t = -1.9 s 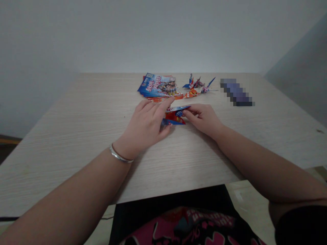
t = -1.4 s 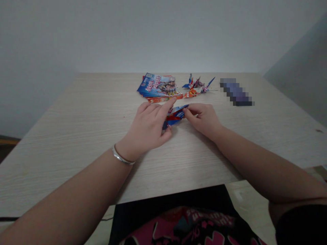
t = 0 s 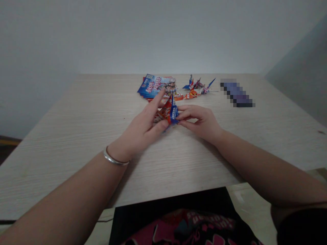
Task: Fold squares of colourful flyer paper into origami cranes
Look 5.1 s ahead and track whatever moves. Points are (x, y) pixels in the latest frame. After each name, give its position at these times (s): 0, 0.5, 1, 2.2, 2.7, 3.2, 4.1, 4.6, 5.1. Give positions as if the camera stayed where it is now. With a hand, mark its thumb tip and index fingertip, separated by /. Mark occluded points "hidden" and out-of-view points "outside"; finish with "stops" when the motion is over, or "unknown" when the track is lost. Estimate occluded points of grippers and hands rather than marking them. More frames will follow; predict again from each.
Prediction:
partly folded blue and orange flyer square: (168, 114) (161, 129) (162, 128) (175, 109) (169, 115) (165, 117) (165, 114) (168, 115) (163, 131)
left hand: (172, 123)/(169, 90) (167, 118)/(167, 111) (166, 117)/(166, 113) (166, 119)/(165, 119) (169, 137)/(175, 130) (169, 141)/(173, 131) (165, 132)/(166, 123) (170, 121)/(166, 127) (160, 123)/(163, 119)
right hand: (178, 123)/(176, 122) (175, 122)/(176, 118) (175, 129)/(169, 126) (184, 114)/(185, 111) (183, 121)/(180, 120) (183, 123)/(171, 118) (178, 123)/(173, 120) (177, 120)/(176, 121) (183, 129)/(176, 132)

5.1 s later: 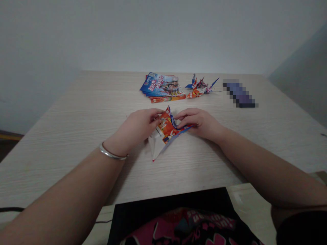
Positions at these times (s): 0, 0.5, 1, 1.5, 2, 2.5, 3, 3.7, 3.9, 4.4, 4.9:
partly folded blue and orange flyer square: (164, 129) (163, 129) (164, 128) (178, 108) (177, 105) (174, 113) (171, 113) (168, 114) (170, 111) (177, 114) (177, 112)
left hand: (161, 121)/(164, 117) (161, 110)/(160, 115) (164, 110)/(163, 111) (161, 117)/(172, 118) (164, 118)/(160, 120) (165, 115)/(159, 118) (176, 129)/(170, 96) (178, 128)/(165, 94) (180, 128)/(163, 89) (174, 119)/(174, 109) (172, 115)/(171, 113)
right hand: (184, 127)/(177, 130) (179, 127)/(174, 127) (176, 128)/(177, 127) (187, 109)/(189, 113) (188, 108)/(194, 113) (183, 116)/(189, 120) (178, 121)/(181, 123) (175, 124)/(171, 113) (180, 119)/(175, 109) (179, 118)/(174, 111) (173, 118)/(173, 110)

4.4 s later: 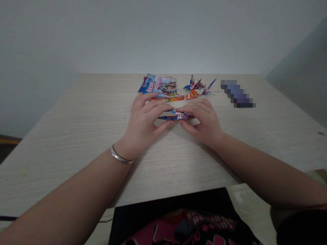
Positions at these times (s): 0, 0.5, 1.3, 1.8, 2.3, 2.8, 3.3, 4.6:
partly folded blue and orange flyer square: (177, 116) (177, 114) (177, 117) (173, 110) (174, 109) (175, 108) (176, 106) (176, 123)
left hand: (174, 121)/(173, 111) (172, 117)/(171, 115) (178, 121)/(180, 118) (172, 118)/(173, 107) (171, 113)/(174, 111) (164, 111)/(156, 106) (167, 113)/(166, 113) (179, 129)/(184, 118)
right hand: (179, 120)/(174, 113) (174, 120)/(173, 111) (176, 123)/(176, 111) (180, 117)/(185, 96) (183, 111)/(189, 92) (185, 109)/(189, 93) (181, 116)/(189, 88) (177, 127)/(171, 118)

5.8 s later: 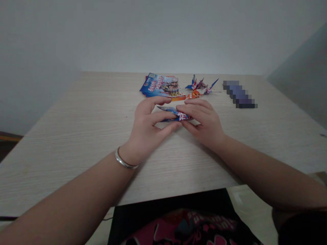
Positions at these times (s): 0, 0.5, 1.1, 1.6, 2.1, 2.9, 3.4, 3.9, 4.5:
partly folded blue and orange flyer square: (178, 115) (179, 115) (182, 117) (183, 118) (187, 117) (182, 120) (181, 119) stops
left hand: (178, 121)/(177, 118) (174, 115)/(173, 116) (173, 120)/(173, 107) (175, 122)/(179, 116) (175, 120)/(177, 119) (176, 120)/(178, 117) (178, 121)/(176, 124) (174, 121)/(173, 126) (175, 121)/(169, 127)
right hand: (179, 121)/(173, 110) (178, 120)/(173, 110) (182, 121)/(178, 115) (185, 118)/(180, 113) (187, 115)/(182, 111) (183, 117)/(180, 119) (180, 119)/(181, 123) (182, 120)/(181, 123) (186, 120)/(184, 122)

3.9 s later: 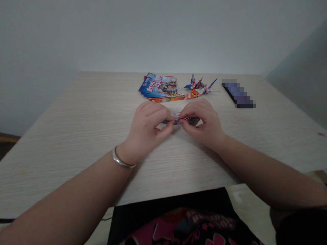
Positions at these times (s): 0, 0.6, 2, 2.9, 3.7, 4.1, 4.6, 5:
partly folded blue and orange flyer square: (178, 119) (178, 120) (172, 107) (175, 121) (176, 124) (177, 124) (176, 126) (176, 127)
left hand: (173, 120)/(171, 126) (173, 120)/(168, 126) (163, 111)/(157, 101) (167, 125)/(165, 130) (175, 124)/(172, 122) (177, 121)/(174, 120) (177, 123)/(175, 123) (175, 124)/(174, 125)
right hand: (181, 119)/(180, 122) (184, 119)/(183, 122) (183, 116)/(194, 108) (183, 123)/(180, 124) (176, 125)/(182, 121) (179, 121)/(181, 119) (178, 123)/(181, 122) (181, 123)/(181, 126)

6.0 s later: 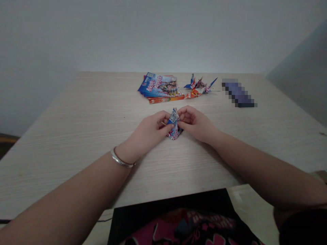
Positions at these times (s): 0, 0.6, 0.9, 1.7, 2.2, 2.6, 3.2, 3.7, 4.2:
partly folded blue and orange flyer square: (174, 125) (173, 124) (174, 114) (175, 117) (177, 119) (177, 123) (174, 126) (177, 120) (177, 118)
left hand: (172, 127)/(172, 127) (177, 134)/(177, 118) (175, 119)/(163, 104) (168, 115)/(172, 116) (174, 119)/(176, 120) (175, 124)/(177, 129) (180, 125)/(176, 114) (176, 116)/(171, 116) (178, 119)/(171, 117)
right hand: (174, 126)/(177, 118) (174, 134)/(174, 114) (177, 117)/(187, 106) (183, 117)/(182, 115) (182, 119)/(181, 121) (181, 124)/(180, 128) (179, 117)/(176, 118) (178, 118)/(179, 116) (176, 118)/(179, 117)

